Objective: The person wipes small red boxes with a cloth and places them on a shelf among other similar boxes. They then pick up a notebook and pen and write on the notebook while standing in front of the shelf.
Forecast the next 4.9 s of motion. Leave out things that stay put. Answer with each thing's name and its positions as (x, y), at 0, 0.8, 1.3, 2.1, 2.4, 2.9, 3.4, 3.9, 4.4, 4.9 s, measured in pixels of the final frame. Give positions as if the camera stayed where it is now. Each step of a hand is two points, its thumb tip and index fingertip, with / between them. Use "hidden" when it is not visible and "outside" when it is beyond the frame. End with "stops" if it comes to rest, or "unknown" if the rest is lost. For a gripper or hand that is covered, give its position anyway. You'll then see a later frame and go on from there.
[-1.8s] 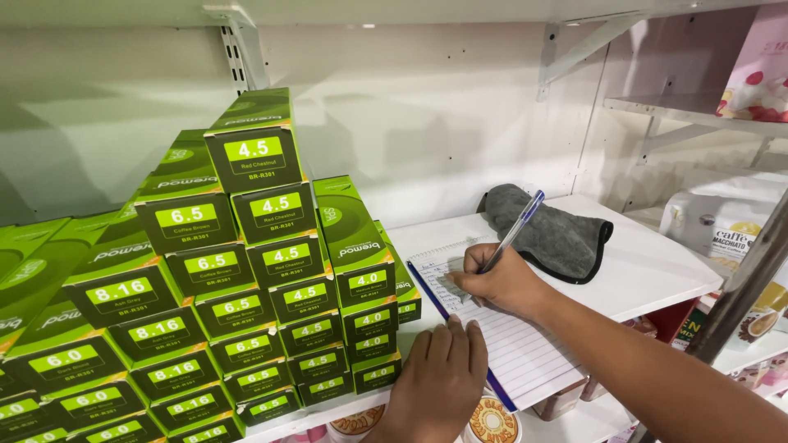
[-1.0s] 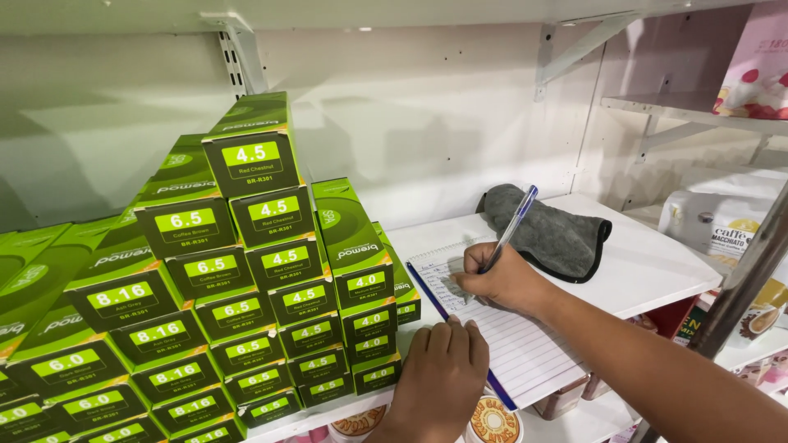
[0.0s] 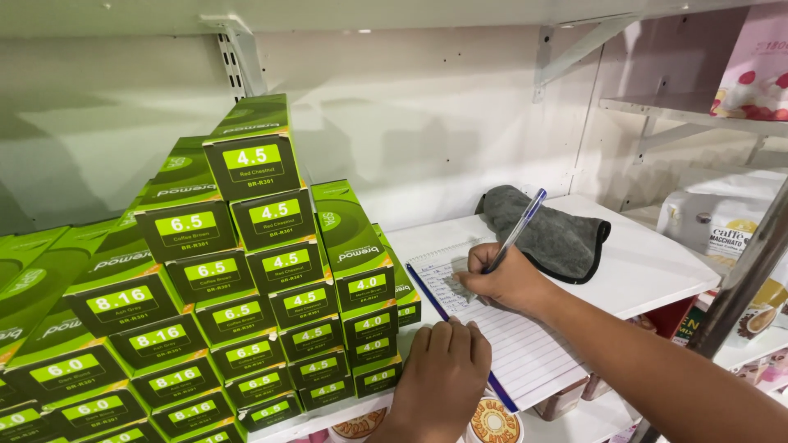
blue ballpoint pen: (511, 239) (511, 240) (511, 238) (512, 237) (511, 239) (528, 233) (564, 36) outside (605, 119) (513, 249)
left hand: (472, 358)/(469, 327) (461, 360)/(461, 325) (464, 359)/(462, 327) (466, 368)/(463, 339) (462, 354)/(465, 340) (459, 396)/(461, 363) (479, 364)/(479, 326) (470, 328)/(468, 280) (473, 339)/(467, 297) (446, 312)/(461, 282)
right hand: (456, 279)/(484, 285) (455, 279)/(484, 285) (457, 278)/(486, 284) (462, 280)/(490, 283) (464, 278)/(491, 279) (460, 262)/(490, 272) (409, 165)/outside (323, 123)/outside (470, 187)/(442, 119) (448, 251)/(457, 263)

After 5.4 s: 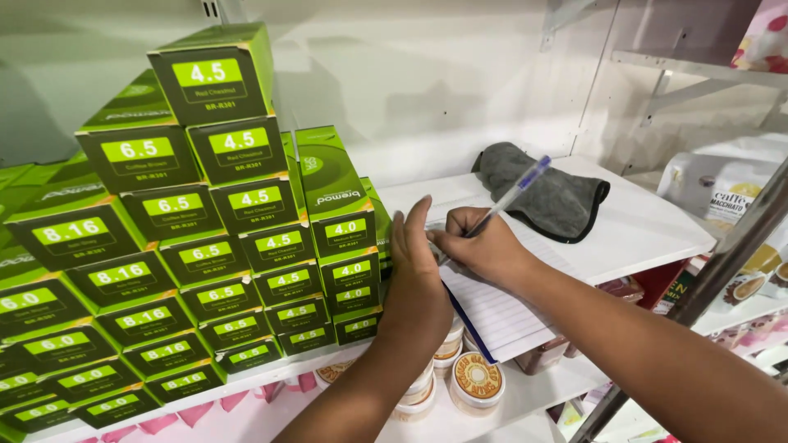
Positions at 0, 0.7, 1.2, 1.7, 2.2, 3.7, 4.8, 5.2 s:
right hand: (432, 233)/(462, 248) (431, 239)/(456, 252) (432, 241)/(457, 251) (433, 240)/(458, 251) (432, 239)/(458, 250) (435, 242)/(460, 251) (440, 247)/(468, 254) (443, 240)/(470, 248)

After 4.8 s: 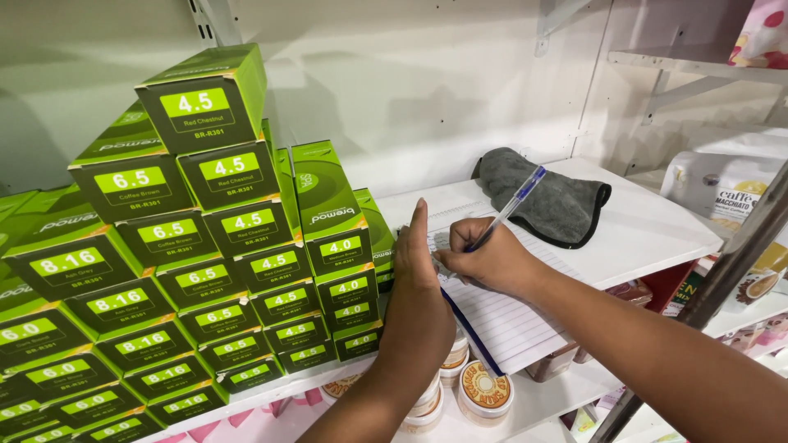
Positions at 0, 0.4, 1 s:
right hand: (439, 257)/(468, 263) (442, 250)/(470, 257) (443, 249)/(482, 255)

